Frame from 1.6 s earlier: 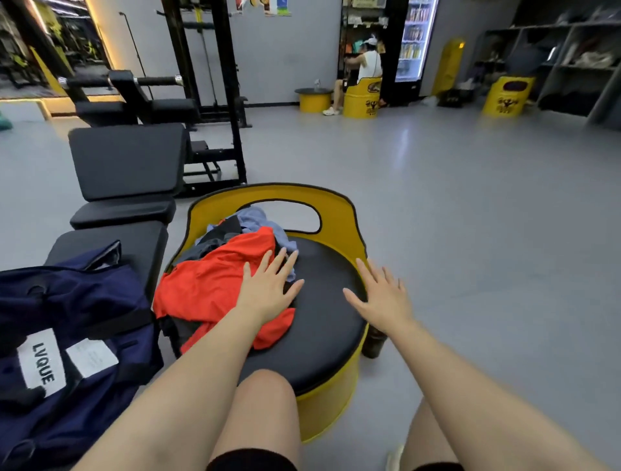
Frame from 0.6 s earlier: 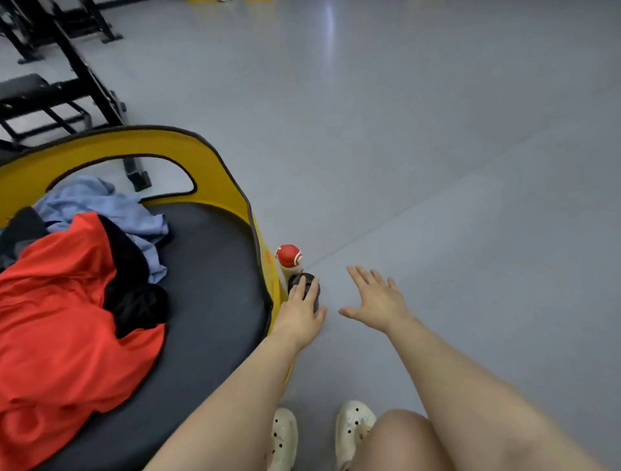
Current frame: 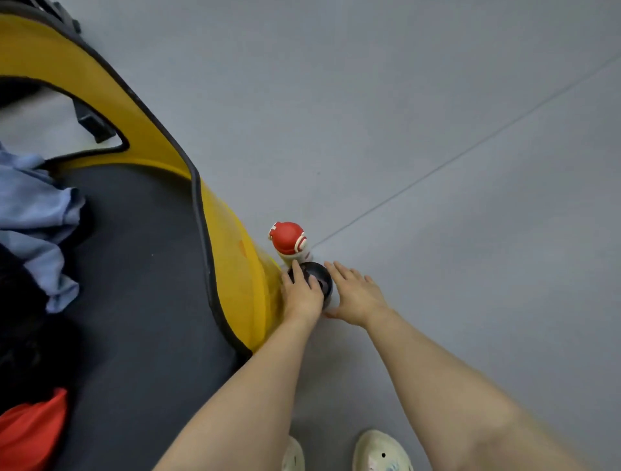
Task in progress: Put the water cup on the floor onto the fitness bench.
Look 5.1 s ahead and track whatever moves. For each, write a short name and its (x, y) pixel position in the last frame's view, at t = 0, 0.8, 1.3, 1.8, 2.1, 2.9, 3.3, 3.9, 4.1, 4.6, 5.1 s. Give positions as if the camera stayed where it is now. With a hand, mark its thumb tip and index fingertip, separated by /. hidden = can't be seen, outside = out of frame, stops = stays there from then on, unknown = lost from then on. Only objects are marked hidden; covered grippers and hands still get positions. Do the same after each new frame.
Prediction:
black shaker cup: (318, 281) (335, 274) (345, 221) (151, 130) (57, 130) (155, 172) (137, 164) (123, 171) stops
left hand: (309, 274)/(291, 259) (322, 267)/(316, 250) (301, 217)/(301, 168) unknown
right hand: (320, 308)/(328, 259) (325, 306)/(336, 255) (313, 305)/(338, 203) outside outside (45, 178)/(103, 96) (82, 193)/(140, 84) (331, 264)/(357, 162) (349, 267)/(366, 186) (319, 257)/(325, 210) (293, 249)/(297, 225)

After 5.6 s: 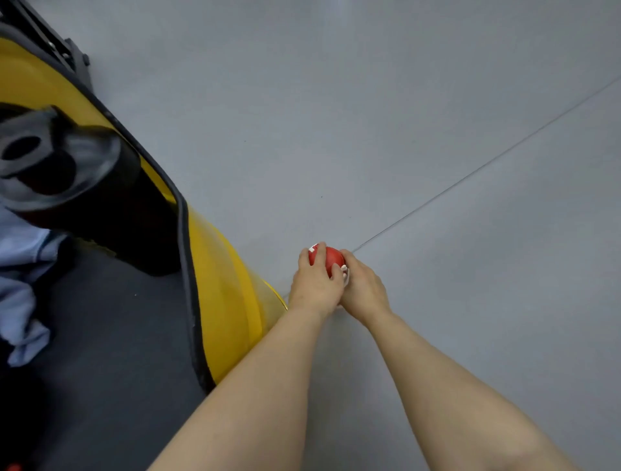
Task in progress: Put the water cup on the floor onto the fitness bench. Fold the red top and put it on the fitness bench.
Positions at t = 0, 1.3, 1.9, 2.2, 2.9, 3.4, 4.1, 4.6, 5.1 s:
white bottle with red lid: (329, 266) hidden (1, 326) (64, 300) outside outside stops

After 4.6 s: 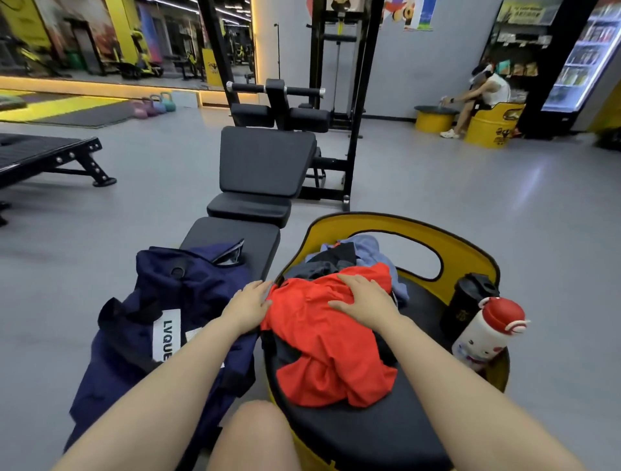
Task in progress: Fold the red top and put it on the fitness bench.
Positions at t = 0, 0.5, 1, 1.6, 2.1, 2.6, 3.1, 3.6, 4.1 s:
red T-shirt: (328, 338) (330, 337) (335, 333) (355, 300) (395, 252) (434, 233) (445, 218) (454, 196) (500, 219)
left hand: (271, 299)/(270, 279) (307, 299)/(305, 277) (330, 286)/(327, 283) (361, 201)/(361, 193) (383, 93)/(380, 87) (438, 80)/(427, 55) (484, 59)/(478, 43) outside (488, 74)/(471, 66)
right hand: (329, 300)/(338, 272) (323, 301)/(329, 280) (343, 285)/(340, 281) (389, 216)/(387, 217) (445, 137)/(451, 136) outside/(502, 0) outside outside outside

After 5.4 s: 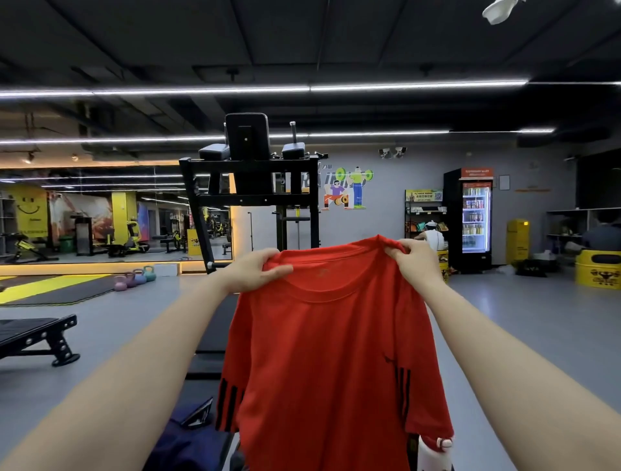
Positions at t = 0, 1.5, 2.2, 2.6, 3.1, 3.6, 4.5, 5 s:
red T-shirt: (330, 359) (326, 365) (325, 367) (329, 374) (339, 384) (327, 375) (323, 381) (326, 387)
left hand: (292, 266)/(287, 268) (250, 263)/(257, 270) (268, 271)/(269, 267) (279, 291)/(283, 288) (266, 291)/(279, 291) (257, 281)/(261, 273) (232, 278)/(236, 283) (245, 292)/(247, 290)
right hand: (383, 244)/(385, 253) (391, 266)/(387, 269) (376, 268)/(379, 268) (389, 279)/(377, 272) (408, 275)/(383, 279) (397, 275)/(385, 251) (418, 275)/(406, 280) (394, 291)/(391, 293)

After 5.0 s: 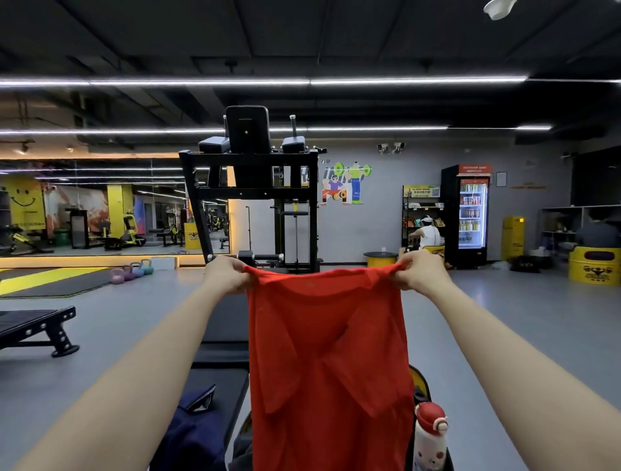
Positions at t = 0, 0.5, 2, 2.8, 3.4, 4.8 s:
red T-shirt: (330, 369) (332, 373) (343, 460) (320, 411) (315, 432) (316, 452)
left hand: (252, 279)/(253, 278) (268, 277)/(265, 269) (277, 329)/(276, 326) (281, 339)/(283, 340) (288, 378)/(283, 373) (313, 457)/(315, 427)
right hand: (395, 279)/(393, 281) (410, 272)/(404, 278) (396, 332)/(402, 340) (350, 341)/(351, 347) (335, 374)/(339, 372) (324, 452)/(322, 429)

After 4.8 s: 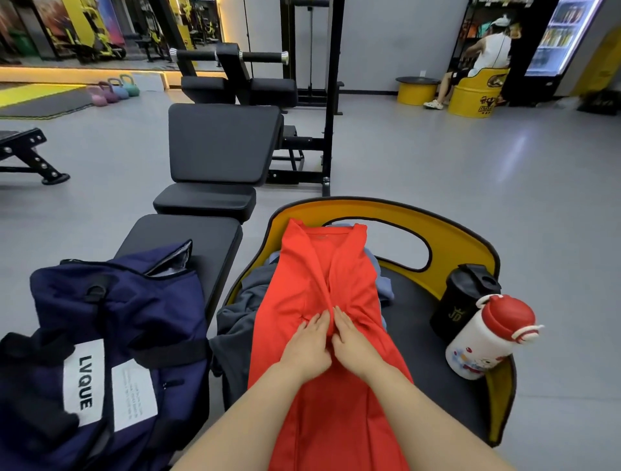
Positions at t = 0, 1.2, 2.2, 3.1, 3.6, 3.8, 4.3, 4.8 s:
red T-shirt: (325, 335) (337, 397) (334, 410) (335, 404) (337, 434) (338, 453) (339, 461) outside
left hand: (321, 343)/(326, 305) (292, 462)/(293, 451) outside outside outside outside outside outside
right hand: (336, 336)/(335, 306) (389, 458)/(386, 449) outside outside outside outside outside outside

